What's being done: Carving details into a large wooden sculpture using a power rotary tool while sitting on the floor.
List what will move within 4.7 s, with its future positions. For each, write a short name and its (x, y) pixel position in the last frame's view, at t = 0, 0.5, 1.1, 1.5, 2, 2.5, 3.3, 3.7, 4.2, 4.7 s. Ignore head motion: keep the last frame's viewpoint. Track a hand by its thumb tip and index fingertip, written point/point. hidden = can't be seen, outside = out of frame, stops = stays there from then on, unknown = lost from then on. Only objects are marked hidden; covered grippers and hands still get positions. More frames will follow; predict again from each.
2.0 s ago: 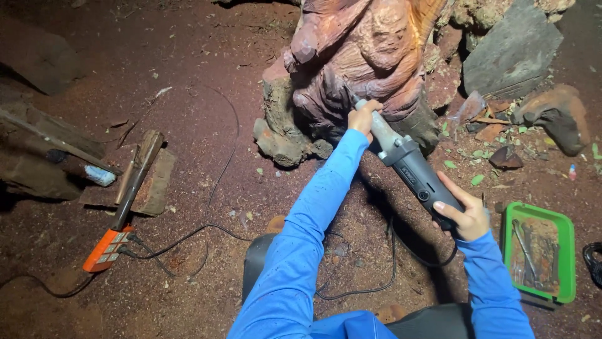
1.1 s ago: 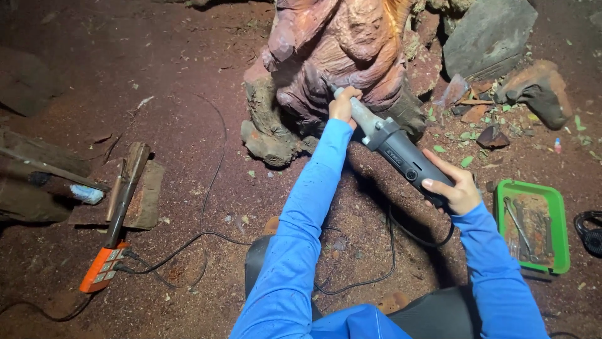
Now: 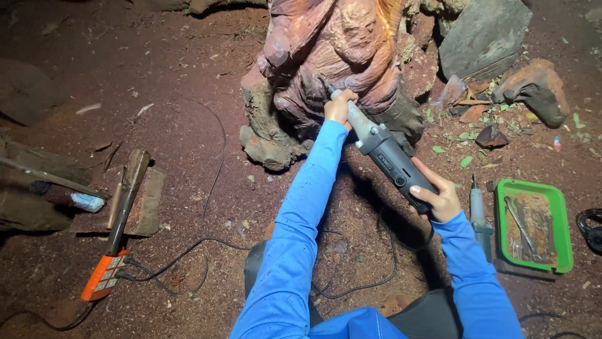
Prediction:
grey corded rotary grinder: (383, 149) (376, 153) (373, 156) (373, 158) (377, 156) (379, 153) (383, 151) (382, 150) (381, 146) (379, 141)
right hand: (410, 190)/(413, 157) (403, 194)/(406, 164) (398, 200)/(402, 171) (397, 199)/(401, 170) (407, 196)/(409, 167) (411, 191)/(412, 160) (414, 188)/(415, 157) (413, 187)/(413, 157) (412, 183)/(412, 153) (412, 178)/(413, 148)

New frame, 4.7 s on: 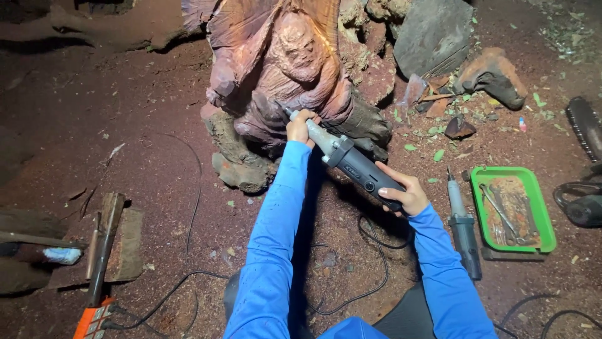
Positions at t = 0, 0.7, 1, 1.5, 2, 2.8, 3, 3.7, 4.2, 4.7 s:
grey corded rotary grinder: (344, 156) (351, 161) (351, 159) (350, 161) (343, 170) (329, 241) (334, 225) (343, 181) (344, 182) (339, 229)
left hand: (315, 113)/(310, 115) (323, 115)/(317, 119) (327, 112)/(318, 115) (325, 113)/(318, 116) (343, 117)/(339, 120) (333, 192)/(325, 191) (341, 167)/(335, 171) (330, 130)/(324, 132) (336, 131)/(329, 132) (342, 178)/(337, 175)
right hand: (378, 191)/(375, 161) (382, 196)/(380, 166) (383, 195)/(381, 165) (379, 196)/(378, 167) (353, 220)/(367, 179) (331, 299)/(328, 267) (338, 284)/(341, 245) (355, 224)/(359, 205) (351, 226)/(358, 203) (337, 277)/(341, 259)

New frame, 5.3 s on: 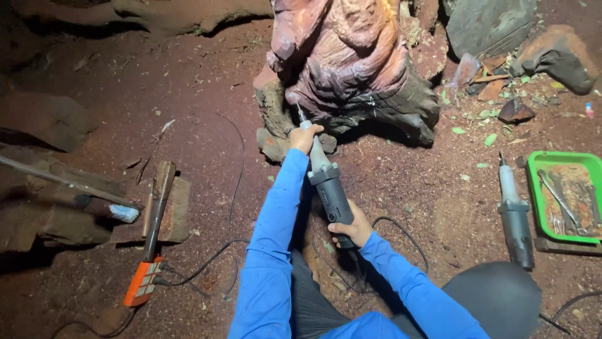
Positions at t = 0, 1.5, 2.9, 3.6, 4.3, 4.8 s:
grey corded rotary grinder: (326, 181) (329, 171) (347, 162) (349, 157) (351, 160) (344, 158)
left hand: (324, 128)/(312, 131) (327, 124)/(320, 125) (338, 109)/(331, 104) (340, 103)/(333, 95) (342, 108)/(333, 96) (339, 103)/(334, 94)
right hand: (327, 228)/(331, 202) (326, 215)/(332, 197) (349, 205)/(359, 183) (351, 202)/(362, 179) (353, 204)/(364, 181) (345, 200)/(356, 183)

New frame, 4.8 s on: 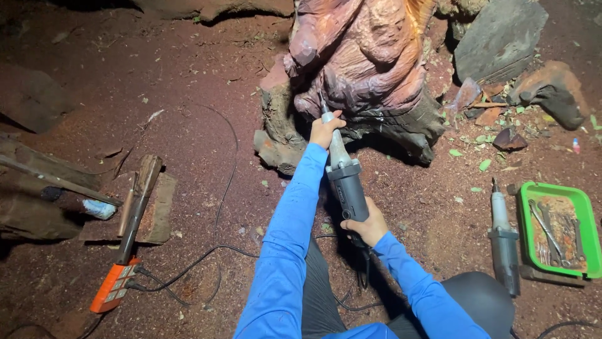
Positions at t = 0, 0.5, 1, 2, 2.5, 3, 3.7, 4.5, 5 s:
grey corded rotary grinder: (345, 177) (328, 175) (324, 172) (329, 165) stops
left hand: (345, 119)/(339, 109) (342, 119)/(340, 110) (340, 117)/(340, 111) (340, 111)/(339, 113) (339, 107)/(338, 109) (335, 107)/(336, 108) (332, 110)/(335, 108) (333, 109)/(336, 109) (337, 106)/(342, 104)
right hand: (343, 222)/(355, 204) (311, 220)/(324, 209) (306, 217)/(318, 206) (314, 214)/(325, 202) (322, 212)/(332, 196) (326, 208)/(335, 192) (325, 209)/(338, 189) (331, 209)/(340, 191) (315, 210)/(326, 194)

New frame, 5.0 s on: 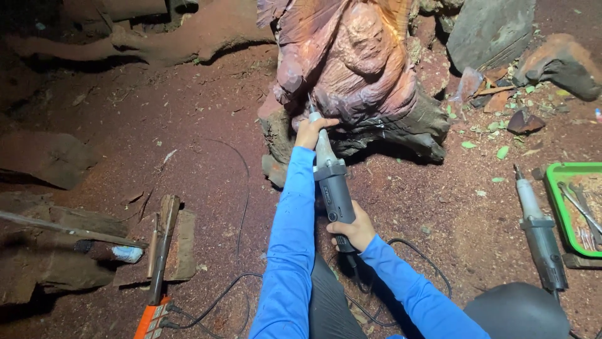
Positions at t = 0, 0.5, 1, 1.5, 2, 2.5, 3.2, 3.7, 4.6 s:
grey corded rotary grinder: (332, 177) (346, 208) (351, 215) (345, 220) (345, 216) (392, 156) (403, 95) (411, 74) (413, 69)
left hand: (331, 122)/(337, 119) (334, 154)/(334, 150) (302, 161)/(303, 156) (305, 167)/(304, 164) (305, 165)/(306, 161) (348, 77)/(349, 84) (341, 50)/(337, 43) (337, 48)/(334, 55) (337, 48)/(333, 59)
right hand: (326, 228)/(334, 211) (353, 256)/(358, 226) (420, 273)/(395, 222) (392, 279)/(388, 230) (394, 276)/(389, 226) (433, 222)/(440, 173) (467, 134)/(463, 95) (489, 90)/(470, 57) (499, 74)/(473, 45)

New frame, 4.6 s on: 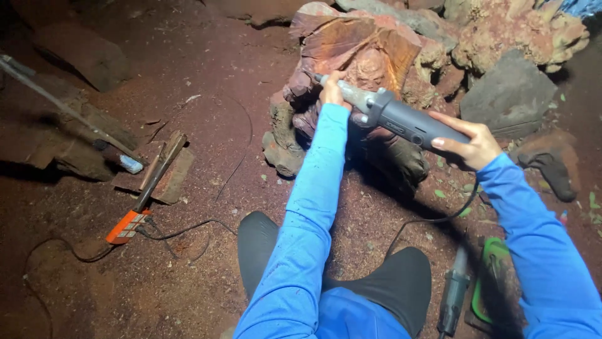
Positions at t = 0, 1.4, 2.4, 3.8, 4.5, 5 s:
grey corded rotary grinder: (389, 113) (379, 118) (374, 132) (372, 130) (373, 124) (373, 120)
left hand: (345, 74)/(342, 79) (339, 77)/(331, 85) (351, 86)/(334, 97) (346, 85)/(331, 92) (344, 83)/(338, 87) (342, 81)/(335, 87)
right hand: (435, 143)/(431, 115) (423, 150)/(421, 123) (409, 165)/(412, 143) (406, 160)/(408, 141) (410, 158)/(410, 135) (411, 152)/(411, 129)

